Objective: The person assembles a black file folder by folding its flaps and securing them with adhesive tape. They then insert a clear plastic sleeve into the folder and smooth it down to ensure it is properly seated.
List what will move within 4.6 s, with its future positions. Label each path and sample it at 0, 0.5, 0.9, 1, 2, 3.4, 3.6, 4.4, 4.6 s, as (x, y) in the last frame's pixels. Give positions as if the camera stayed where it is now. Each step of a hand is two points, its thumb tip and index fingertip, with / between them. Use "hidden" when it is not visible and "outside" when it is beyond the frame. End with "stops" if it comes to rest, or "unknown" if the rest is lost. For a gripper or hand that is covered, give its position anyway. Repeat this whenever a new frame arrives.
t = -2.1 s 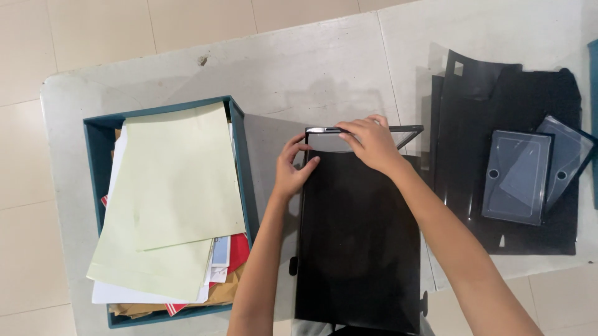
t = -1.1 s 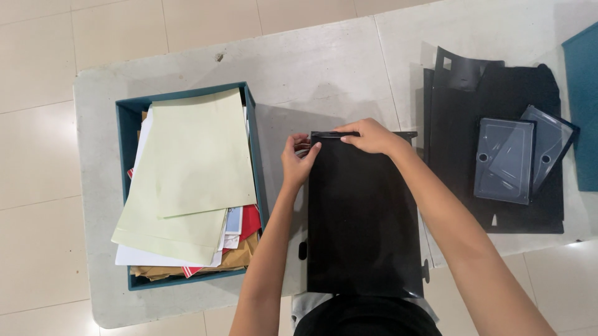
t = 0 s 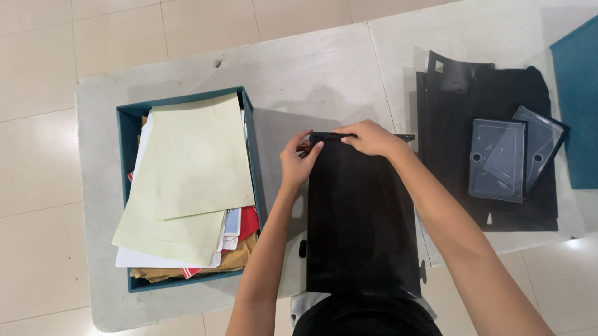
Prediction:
black folded plastic box body: (363, 217) (362, 217) (362, 207) (365, 197) (357, 145) (346, 167) (337, 161) (345, 161) (348, 164)
clear plastic lid with black frame: (363, 137) (365, 138) (356, 119) (363, 108) (401, 80) (398, 99) (409, 105) (417, 94) (419, 94)
left hand: (320, 144)/(311, 130) (322, 148)/(311, 138) (327, 135)/(319, 138) (328, 129)/(320, 132) (317, 100)/(317, 88) (343, 116)/(329, 90) (340, 107)/(321, 92) (342, 113)/(325, 89) (342, 114)/(328, 90)
right hand: (342, 141)/(332, 131) (348, 140)/(339, 130) (351, 131)/(336, 115) (354, 125)/(337, 107) (406, 119)/(396, 114) (400, 142)/(393, 142) (406, 151)/(401, 153) (414, 149)/(404, 142) (427, 142)/(410, 140)

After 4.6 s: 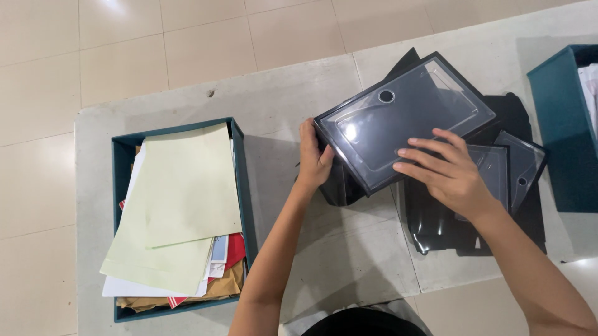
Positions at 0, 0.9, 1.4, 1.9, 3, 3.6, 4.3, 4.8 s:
black folded plastic box body: (342, 189) (342, 190) (337, 188) (339, 189) (359, 191) (340, 193) stops
clear plastic lid with black frame: (403, 122) (403, 127) (400, 128) (395, 126) (391, 119) (389, 123) stops
left hand: (334, 142)/(321, 120) (321, 139)/(319, 123) (312, 135)/(313, 116) (322, 123)/(319, 113) (314, 117)/(310, 108) (314, 116)/(316, 102) (314, 117)/(315, 102) (319, 127)/(315, 104)
right hand: (415, 167)/(398, 165) (417, 173)/(394, 170) (410, 178)/(383, 174) (401, 178)/(379, 173) (347, 194)/(376, 171) (343, 189)/(359, 176) (334, 196)/(358, 176) (336, 193)/(358, 177)

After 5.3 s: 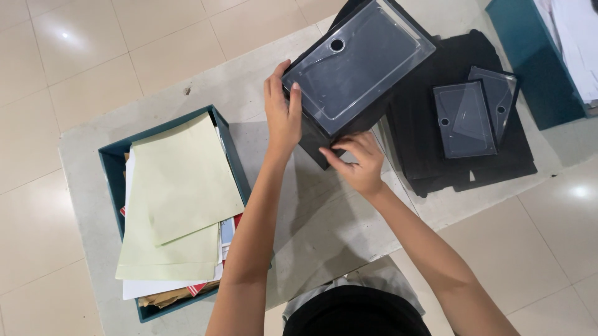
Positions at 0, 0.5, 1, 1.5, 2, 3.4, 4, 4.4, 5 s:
black folded plastic box body: (341, 138) (363, 124) (364, 123) (364, 122) (362, 121) (350, 131) (353, 129) (355, 130) (358, 130)
left hand: (294, 85)/(285, 61) (338, 108)/(299, 64) (345, 144)/(298, 63) (344, 140)/(298, 62) (343, 139)/(296, 61) (330, 113)/(299, 63) (330, 113)/(299, 63) (333, 113)/(300, 63) (340, 122)/(309, 67)
right hand: (323, 147)/(340, 144) (322, 143)/(335, 151) (327, 139)/(339, 150) (330, 140)/(341, 148) (330, 141)/(342, 148) (334, 142)/(341, 144) (333, 139)/(342, 142) (330, 139)/(341, 145) (336, 145)/(350, 142)

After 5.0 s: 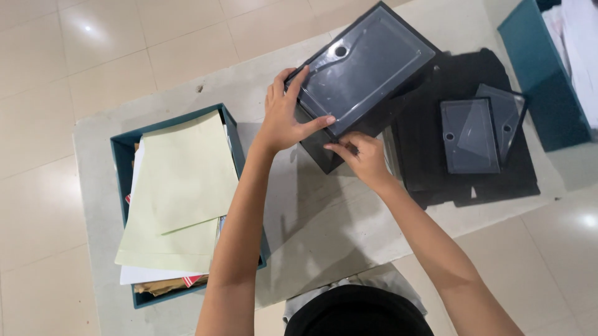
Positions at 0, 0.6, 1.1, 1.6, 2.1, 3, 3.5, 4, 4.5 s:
black folded plastic box body: (350, 133) (366, 132) (330, 155) (331, 155) (338, 148) (343, 147) (345, 144) (347, 144) (350, 146)
left hand: (332, 125)/(306, 70) (320, 107)/(308, 78) (307, 110)/(312, 83) (335, 133)/(315, 83) (325, 124)/(318, 85) (330, 126)/(319, 86) (336, 124)/(321, 85) (343, 129)/(318, 83) (348, 130)/(318, 84)
right hand: (329, 148)/(343, 145) (320, 135)/(334, 133) (324, 130)/(359, 114) (328, 127)/(356, 115) (347, 133)/(373, 124) (361, 136)/(389, 117) (366, 134)/(379, 122) (369, 136)/(377, 125) (361, 135)/(376, 131)

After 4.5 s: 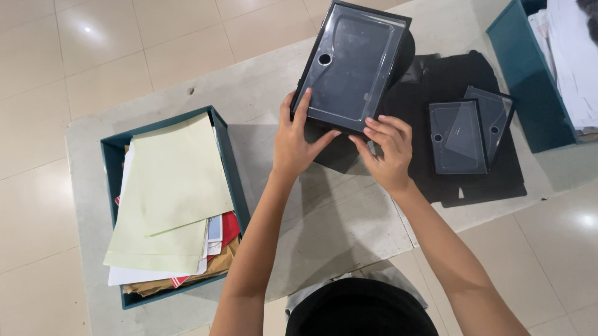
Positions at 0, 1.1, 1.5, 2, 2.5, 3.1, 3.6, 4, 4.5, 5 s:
black folded plastic box body: (340, 149) (336, 149) (340, 147) (353, 146) (357, 147) (360, 148) (346, 144) (353, 143) (356, 140) (366, 114)
clear plastic lid with black frame: (351, 67) (356, 68) (359, 66) (363, 63) (370, 65) (369, 64) (352, 58) (352, 57) (355, 54) (348, 51)
left hand: (338, 133)/(307, 88) (308, 126)/(303, 103) (307, 122)/(303, 98) (329, 114)/(300, 92) (336, 118)/(308, 96) (349, 118)/(306, 92) (299, 105)/(290, 81) (326, 137)/(319, 109) (329, 131)/(324, 110) (317, 137)/(312, 111)
right hand: (352, 138)/(366, 134) (358, 141)/(366, 132) (368, 141)/(370, 130) (378, 140)/(377, 123) (381, 139)/(382, 124) (379, 138)/(379, 127) (334, 136)/(331, 120) (340, 131)/(333, 121) (344, 125)/(337, 117) (397, 81)/(424, 47)

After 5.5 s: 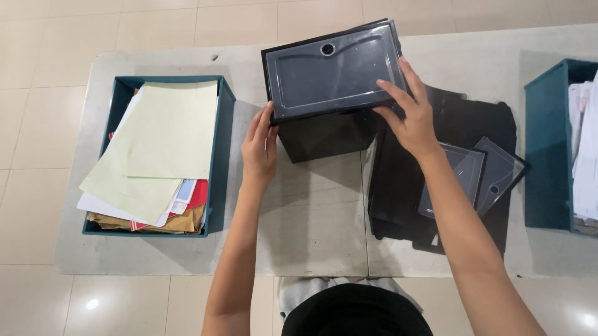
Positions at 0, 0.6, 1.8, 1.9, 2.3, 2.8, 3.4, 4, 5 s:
black folded plastic box body: (329, 134) (323, 137) (318, 133) (316, 134) (316, 120) (314, 136) (318, 139) stops
clear plastic lid with black frame: (334, 70) (334, 72) (331, 57) (331, 57) (347, 38) (329, 61) (330, 67) stops
left hand: (271, 129)/(270, 102) (271, 129)/(269, 105) (272, 132)/(268, 119) (274, 131)/(266, 113) (274, 130)/(271, 111) (271, 128)/(265, 110) (271, 128)/(270, 113) (275, 126)/(272, 116) (274, 124)/(275, 105)
right hand: (373, 112)/(379, 83) (343, 119)/(348, 84) (300, 98)/(282, 84) (299, 98)/(282, 83) (296, 58)/(286, 47) (295, 100)/(278, 86) (305, 115)/(287, 104) (307, 117)/(287, 105) (310, 120)/(292, 103)

